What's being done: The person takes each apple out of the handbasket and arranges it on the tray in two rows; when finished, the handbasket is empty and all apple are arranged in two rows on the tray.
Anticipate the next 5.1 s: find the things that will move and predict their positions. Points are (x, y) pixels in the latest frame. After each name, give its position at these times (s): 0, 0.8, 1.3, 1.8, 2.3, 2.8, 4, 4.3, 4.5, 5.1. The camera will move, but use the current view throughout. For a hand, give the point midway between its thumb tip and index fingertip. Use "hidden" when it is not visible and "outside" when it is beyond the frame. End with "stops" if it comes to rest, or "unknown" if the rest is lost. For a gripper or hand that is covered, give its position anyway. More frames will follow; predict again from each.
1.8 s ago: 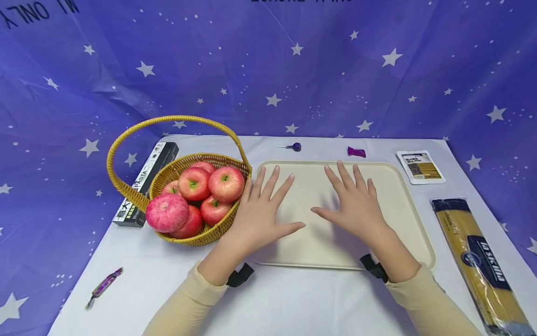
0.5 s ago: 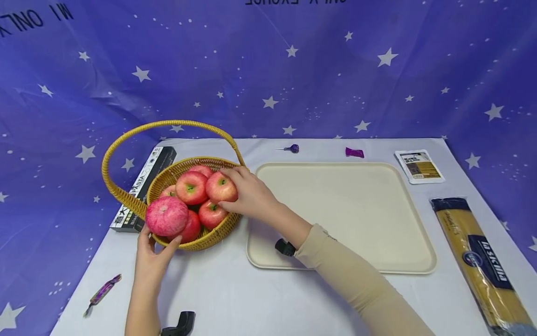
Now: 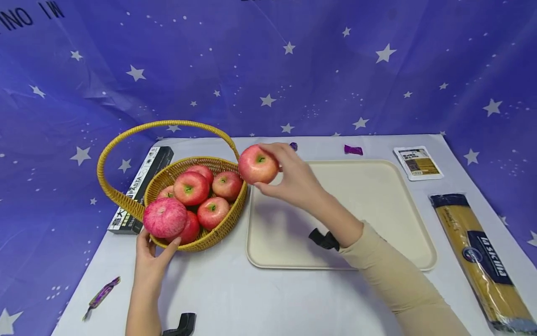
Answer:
red apple: (258, 165) (388, 169) stops
mottled pink-red apple: (164, 217) (164, 217) (164, 217) (164, 217) (164, 217) (162, 221) (349, 167) stops
right hand: (258, 166) (392, 165) (386, 161) (303, 168) (191, 212) (159, 220) (350, 165) (354, 166) (353, 166) (298, 160)

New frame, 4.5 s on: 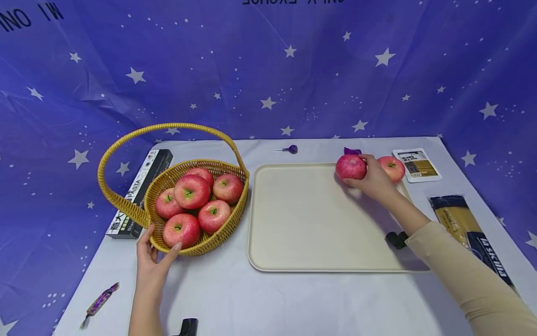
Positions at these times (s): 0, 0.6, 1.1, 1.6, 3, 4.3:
red apple: (192, 191) (192, 191) (192, 191) (190, 192) (313, 173) (312, 173)
right hand: (354, 168) (300, 163) (197, 192) (184, 191) (310, 168) (205, 209)

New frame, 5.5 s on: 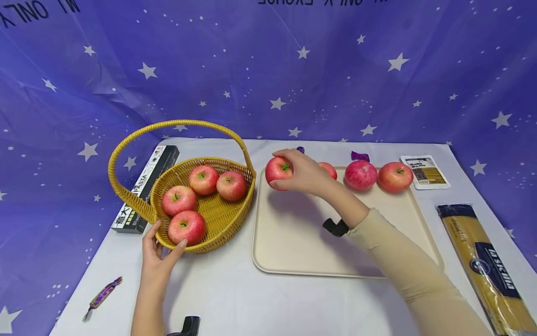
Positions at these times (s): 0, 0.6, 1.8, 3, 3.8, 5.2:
red apple: (232, 186) (232, 186) (225, 186) (328, 190) (411, 217) (414, 216)
right hand: (270, 170) (264, 169) (215, 183) (322, 187) (410, 211) (186, 224)

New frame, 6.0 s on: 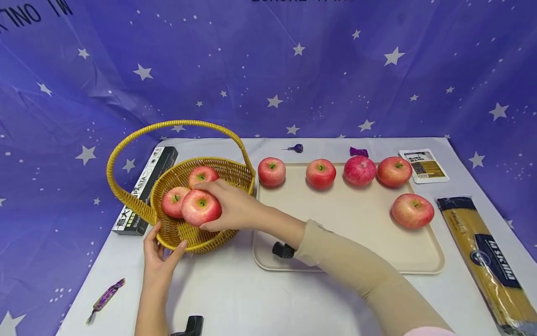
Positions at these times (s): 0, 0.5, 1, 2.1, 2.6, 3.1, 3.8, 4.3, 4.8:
red apple: (201, 208) (340, 193) (369, 210) (367, 205) stops
red apple: (202, 176) (202, 176) (202, 176) (202, 176) (203, 180) (202, 180) (296, 184) (321, 206) (324, 201)
right hand: (197, 207) (337, 193) (368, 208) (241, 181) (199, 178) (198, 180) (294, 187) (319, 207) (273, 194)

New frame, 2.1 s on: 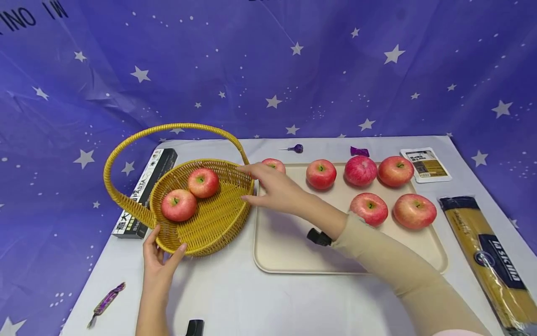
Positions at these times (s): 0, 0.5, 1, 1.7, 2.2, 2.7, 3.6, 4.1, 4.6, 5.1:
red apple: (203, 183) (201, 182) (201, 183) (295, 187) (321, 209) (323, 204) stops
red apple: (179, 205) (179, 205) (179, 205) (179, 205) (179, 205) (179, 205) (175, 206) (181, 213) (256, 195) (270, 212)
right hand: (239, 183) (198, 180) (198, 182) (293, 188) (319, 208) (272, 196) (167, 208) (178, 213) (250, 195) (266, 211)

